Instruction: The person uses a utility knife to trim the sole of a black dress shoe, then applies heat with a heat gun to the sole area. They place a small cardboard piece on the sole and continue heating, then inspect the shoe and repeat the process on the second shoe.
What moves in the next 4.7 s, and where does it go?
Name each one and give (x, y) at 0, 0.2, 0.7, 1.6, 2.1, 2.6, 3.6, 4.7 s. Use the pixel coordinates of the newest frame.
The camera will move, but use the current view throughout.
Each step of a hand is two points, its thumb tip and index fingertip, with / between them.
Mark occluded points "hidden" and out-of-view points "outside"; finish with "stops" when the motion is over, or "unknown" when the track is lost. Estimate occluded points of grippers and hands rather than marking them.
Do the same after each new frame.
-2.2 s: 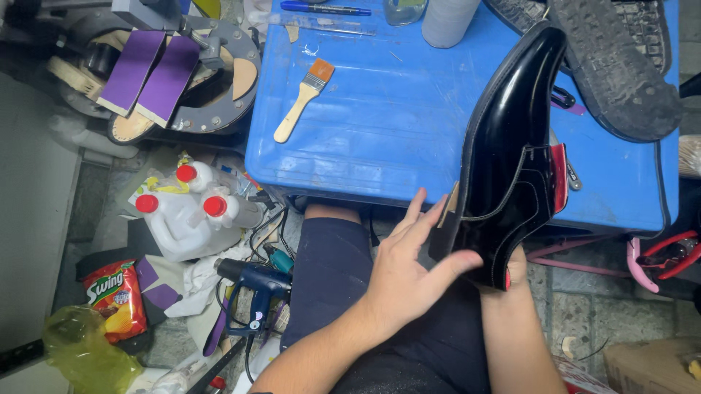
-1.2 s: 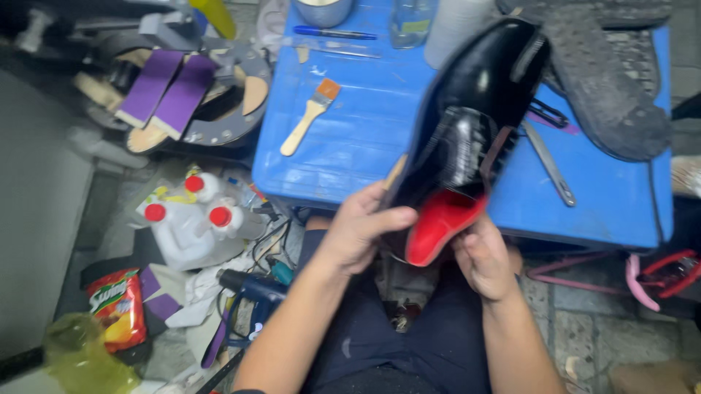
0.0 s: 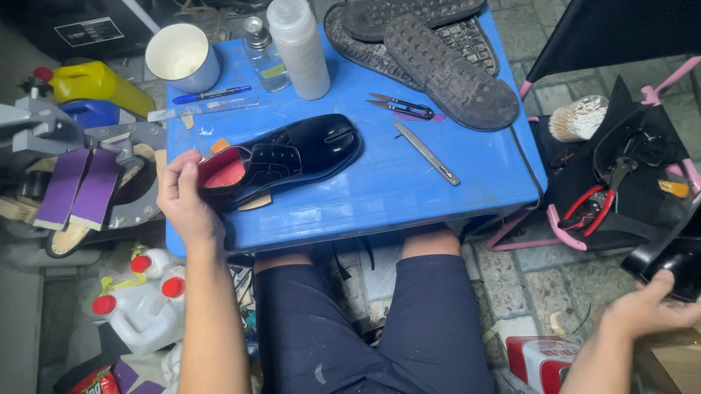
black dress shoe with red lining: (279, 162) (289, 156) (289, 156) (270, 185) (403, 152) (327, 185) stops
black dress shoe with red lining: (670, 257) (654, 193) (328, 272) (258, 270) (262, 254) (305, 199) (333, 168) (305, 170)
blue heat gun: (207, 371) (207, 371) (207, 371) (207, 371) (207, 371) (207, 371) (224, 366) (196, 367)
left hand: (188, 165)/(195, 160) (195, 159)/(205, 164) (223, 306)/(222, 248) (144, 324)/(179, 294) (164, 312)/(189, 283) (265, 285)/(278, 258) (219, 356)/(202, 363) outside/(203, 374)
right hand: (669, 271)/(693, 275) (696, 284)/(677, 253) (421, 215)/(397, 223) (304, 201)/(274, 161) (432, 177)/(447, 141) (416, 202)/(442, 173) (397, 182)/(400, 180) (367, 209)/(391, 186)

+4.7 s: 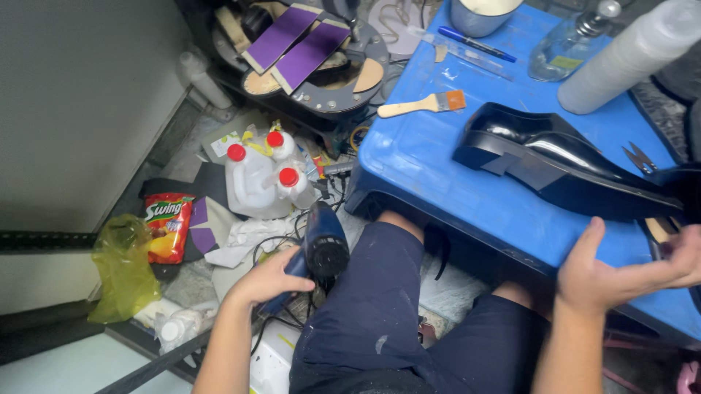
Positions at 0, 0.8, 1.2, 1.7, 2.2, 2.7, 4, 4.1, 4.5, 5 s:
black dress shoe with red lining: (564, 162) (564, 162) (564, 162) (564, 162) (564, 162) (586, 160) (577, 168) stops
blue heat gun: (318, 250) (543, 306) (591, 308) (593, 328) (640, 372) (611, 368) (614, 371) (610, 373) (606, 372) (592, 363)
tan half-round cardboard piece: (368, 76) (368, 76) (368, 70) (473, 193) (596, 214) (587, 202) (593, 205) (601, 223) (594, 211) (617, 210)
left hand: (312, 287)/(314, 258) (332, 106)/(329, 104) (379, 82)/(361, 73) (450, 208)/(454, 182) (556, 211)/(572, 201) (534, 179)/(547, 117) (559, 210)/(545, 203) (550, 224)/(551, 217) (563, 210)/(549, 203) (566, 218)/(566, 207)
right hand: (591, 239)/(665, 240) (500, 333)/(486, 305) (550, 335)/(547, 283) (563, 363)/(545, 303) outside/(590, 355) outside/(580, 318) outside/(572, 363) outside/(573, 367) outside/(576, 374) outside/(564, 364)

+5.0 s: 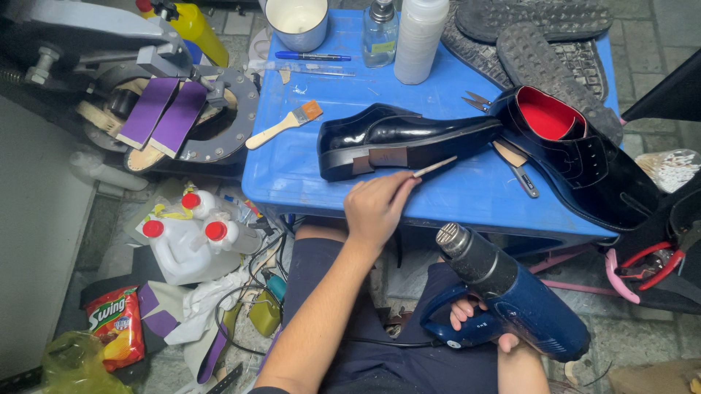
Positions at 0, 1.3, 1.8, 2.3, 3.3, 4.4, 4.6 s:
blue heat gun: (513, 295) (513, 296) (510, 294) (508, 292) (431, 308) (380, 303) (393, 299)
left hand: (410, 187)/(408, 178) (410, 174)/(410, 173) (408, 183)/(401, 180) (411, 178)/(402, 173) (403, 267)/(419, 254) (321, 281)/(323, 284) (328, 285)/(333, 289)
right hand: (512, 354)/(490, 307) (505, 351)/(488, 305) (507, 349)/(487, 300) (499, 349)/(478, 297) (440, 332)/(430, 276) (396, 266)/(378, 269) (411, 278)/(385, 270)

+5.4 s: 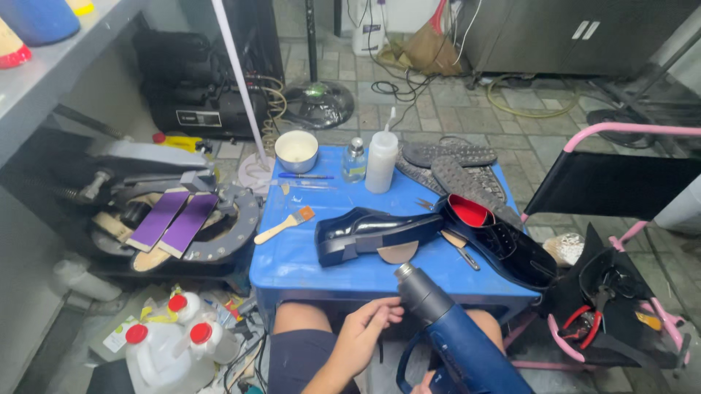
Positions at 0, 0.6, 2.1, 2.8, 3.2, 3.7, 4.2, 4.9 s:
blue heat gun: (455, 339) (436, 334) (451, 319) (427, 315) (436, 302) (433, 306) (389, 333) (394, 343)
left hand: (384, 310)/(398, 304) (320, 291)/(329, 293) (339, 276)/(325, 256) (291, 282)/(300, 277) (360, 330)/(365, 326) (374, 343)/(382, 351) (333, 350)/(340, 367) (319, 355)/(338, 354)
right hand: (439, 346)/(459, 321) (420, 355)/(432, 328) (410, 308)/(402, 312) (390, 304)/(387, 304) (404, 296)/(394, 297) (386, 341)/(394, 310) (439, 295)/(395, 284) (448, 284)/(415, 277)

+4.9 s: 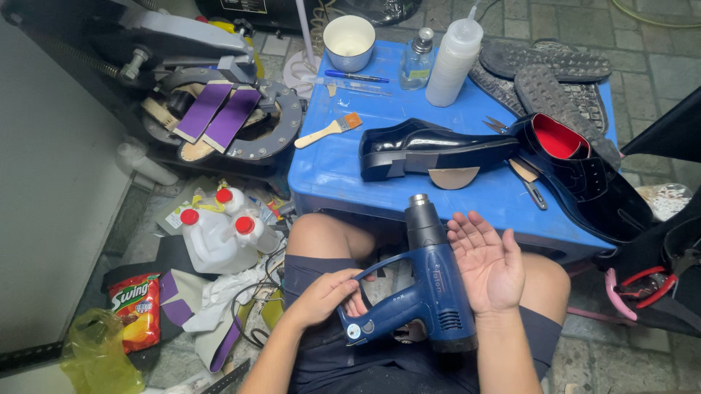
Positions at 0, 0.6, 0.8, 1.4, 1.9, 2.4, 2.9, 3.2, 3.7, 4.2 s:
blue heat gun: (434, 279) (419, 271) (418, 275) (408, 266) (410, 269) (423, 273) (416, 269) (413, 270) stops
left hand: (353, 280)/(372, 280) (335, 266)/(358, 252) (333, 263)/(351, 261) (331, 262)/(324, 265) (332, 257)/(333, 256) (351, 262)/(349, 249) (347, 269)/(347, 244) (348, 272)/(348, 242) (348, 270)/(351, 244) (346, 265)/(349, 241)
right hand: (512, 227)/(471, 214) (502, 221)/(461, 206) (497, 228)/(458, 213) (489, 219)/(453, 207) (484, 223)/(454, 211) (454, 244)/(447, 230) (433, 242)/(418, 237) (465, 235)/(440, 226) (478, 233)/(453, 226) (474, 231)/(451, 225)

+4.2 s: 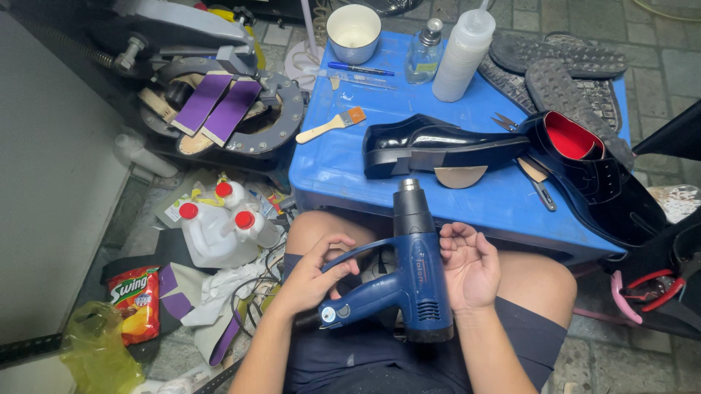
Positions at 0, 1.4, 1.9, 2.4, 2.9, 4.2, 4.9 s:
blue heat gun: (416, 268) (413, 272) (412, 269) (416, 269) (420, 270) (477, 282) (470, 275)
left hand: (350, 266)/(353, 242) (347, 270)/(348, 248) (343, 270)/(346, 246) (344, 268)/(347, 248) (348, 263)/(353, 247) (398, 252)/(404, 246) (393, 245)/(398, 242)
right hand: (482, 233)/(458, 227) (475, 236)/(452, 229) (478, 235)/(454, 228) (485, 234)/(459, 229) (487, 235)/(462, 228) (547, 253)/(524, 243) (542, 244)/(520, 235)

